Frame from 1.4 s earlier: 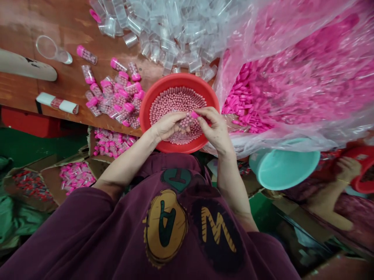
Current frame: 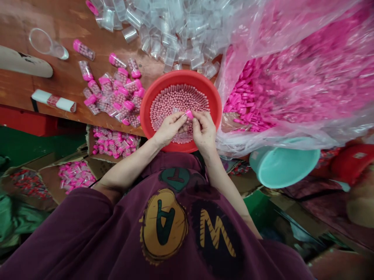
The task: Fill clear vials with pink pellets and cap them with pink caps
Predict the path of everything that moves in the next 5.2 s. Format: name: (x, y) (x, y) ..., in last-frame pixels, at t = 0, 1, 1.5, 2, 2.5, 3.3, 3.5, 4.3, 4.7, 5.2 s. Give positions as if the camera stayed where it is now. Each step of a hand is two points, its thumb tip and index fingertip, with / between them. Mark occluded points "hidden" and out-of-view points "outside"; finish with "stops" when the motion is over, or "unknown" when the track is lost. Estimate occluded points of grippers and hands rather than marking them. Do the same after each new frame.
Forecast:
clear plastic vial: (184, 120) (184, 127) (152, 109) (124, 93) (102, 61) stops
pink vial cap: (189, 114) (190, 127) (159, 107) (132, 89) (94, 62) stops
clear plastic vial: hidden (175, 112) (175, 112) (175, 112) (175, 112) hidden hidden (183, 114) (188, 112) (193, 114)
left hand: (193, 113)/(191, 119) (194, 128)/(192, 129) (195, 138)/(194, 141) (127, 89)/(125, 81) (175, 115)/(177, 110) (177, 106)/(181, 107) (186, 112)/(190, 113) (182, 106)/(183, 107) (180, 113)/(186, 113) (179, 110)/(180, 109)
right hand: (194, 118)/(188, 112) (224, 115)/(200, 103) (203, 106)/(183, 108) (188, 112)/(186, 113) (180, 112)/(180, 111) (220, 120)/(216, 117) unknown

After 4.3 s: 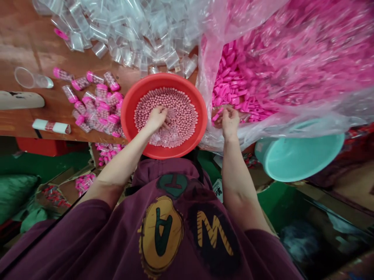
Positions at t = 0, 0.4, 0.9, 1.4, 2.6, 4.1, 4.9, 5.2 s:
clear plastic vial: (165, 118) (170, 116) (176, 116) (182, 117) (162, 128) (164, 125) (170, 152) (168, 141)
pink vial cap: hidden hidden hidden (227, 114) (164, 119) (166, 118) (179, 153) (172, 140)
left hand: (166, 110)/(169, 109) (165, 117)/(173, 115) (164, 114)/(166, 112) (182, 121)/(185, 114) (168, 118)/(168, 123) (173, 120)/(174, 119) (181, 153)/(182, 152) (178, 138)/(175, 140)
right hand: (226, 107)/(225, 107) (225, 115)/(223, 114) (214, 111)/(215, 113) (220, 113)/(222, 113) (168, 121)/(169, 116) (173, 120)/(171, 116) (183, 104)/(169, 114) (165, 117)/(158, 121)

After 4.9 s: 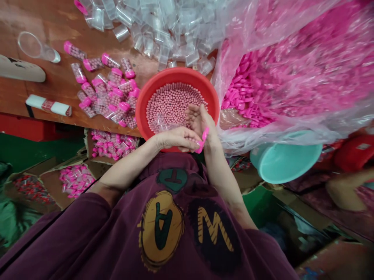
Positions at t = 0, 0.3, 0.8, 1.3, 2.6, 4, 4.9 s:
clear plastic vial: (192, 144) (185, 134) (194, 133) (193, 130) hidden (96, 71) (96, 71)
pink vial cap: (200, 145) (192, 132) (202, 133) (201, 130) hidden (101, 66) (101, 66)
clear plastic vial: hidden hidden (165, 128) (165, 128) (161, 118) hidden (174, 106)
left hand: (201, 146)/(198, 146) (194, 132)/(190, 134) (205, 130)/(199, 136) (204, 127)/(200, 134) (129, 92)/(120, 80) (188, 119)/(191, 119) (179, 102)/(178, 105)
right hand: (206, 100)/(186, 109) (190, 110)/(177, 113) (215, 104)/(185, 109) (216, 103)/(190, 108) (157, 122)/(163, 113) (219, 122)/(219, 120) (221, 117)/(218, 117)

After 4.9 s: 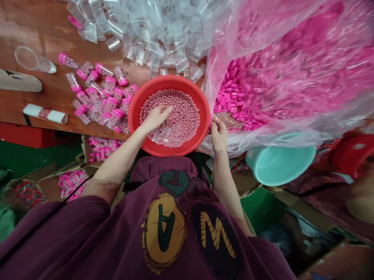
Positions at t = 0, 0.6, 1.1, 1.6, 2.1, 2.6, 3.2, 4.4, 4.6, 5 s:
clear plastic vial: (164, 112) hidden hidden (180, 103) (175, 116) (179, 120) (181, 124) (182, 123) (182, 124) (182, 149)
pink vial cap: (212, 123) hidden hidden (209, 126) (209, 119) (203, 116) (187, 116) (188, 119) (188, 121) (191, 150)
left hand: (170, 107)/(170, 110) (173, 114)/(174, 111) (178, 122)/(174, 119) (181, 106)/(181, 103) (181, 114)/(181, 108) (182, 117)/(182, 116) (185, 120)/(185, 119) (183, 121)/(187, 121) (187, 121)/(188, 123) (190, 150)/(190, 153)
right hand: (212, 121)/(210, 120) (205, 127)/(204, 124) (202, 128)/(201, 125) (209, 126)/(208, 123) (213, 122)/(212, 119) (203, 120)/(205, 114) (190, 120)/(189, 119) (189, 123)/(184, 116) (190, 125)/(185, 120) (192, 104)/(175, 116)

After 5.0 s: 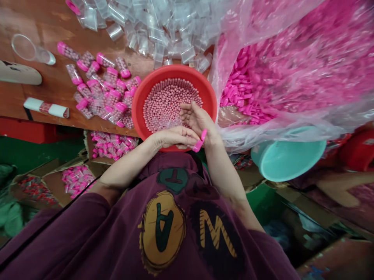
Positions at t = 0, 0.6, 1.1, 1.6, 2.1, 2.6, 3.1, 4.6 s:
clear plastic vial: (190, 143) (194, 132) (193, 129) (188, 129) (106, 86) (100, 82) hidden hidden
pink vial cap: (198, 145) (203, 132) (204, 130) (197, 130) (114, 80) (96, 75) hidden hidden
clear plastic vial: hidden hidden hidden hidden (180, 121) (179, 115) hidden (189, 117)
left hand: (199, 144)/(197, 147) (203, 127)/(200, 130) (204, 126)/(201, 127) (196, 126)/(193, 128) (112, 84)/(109, 77) (178, 120)/(180, 114) (173, 100)/(177, 102) (198, 111)/(201, 116)
right hand: (200, 95)/(181, 109) (206, 96)/(192, 103) (211, 94)/(195, 103) (207, 101)/(191, 110) (185, 117)/(182, 118) (181, 112)/(181, 115) (220, 112)/(216, 110) (210, 118)/(203, 107)

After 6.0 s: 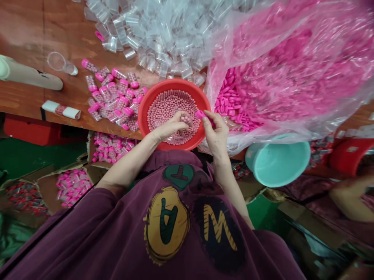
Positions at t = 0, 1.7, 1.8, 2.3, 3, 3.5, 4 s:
clear plastic vial: (186, 120) (189, 124) (189, 123) (189, 128) (193, 137) (179, 132) (164, 129)
pink vial cap: (200, 114) hidden (194, 117) (198, 126) (200, 139) (183, 126) (166, 123)
left hand: (191, 125)/(189, 117) (196, 120)/(196, 120) (195, 120)/(196, 120) (200, 129)/(199, 127) (199, 140)/(199, 141) (185, 127)/(185, 129) (166, 124)/(167, 123)

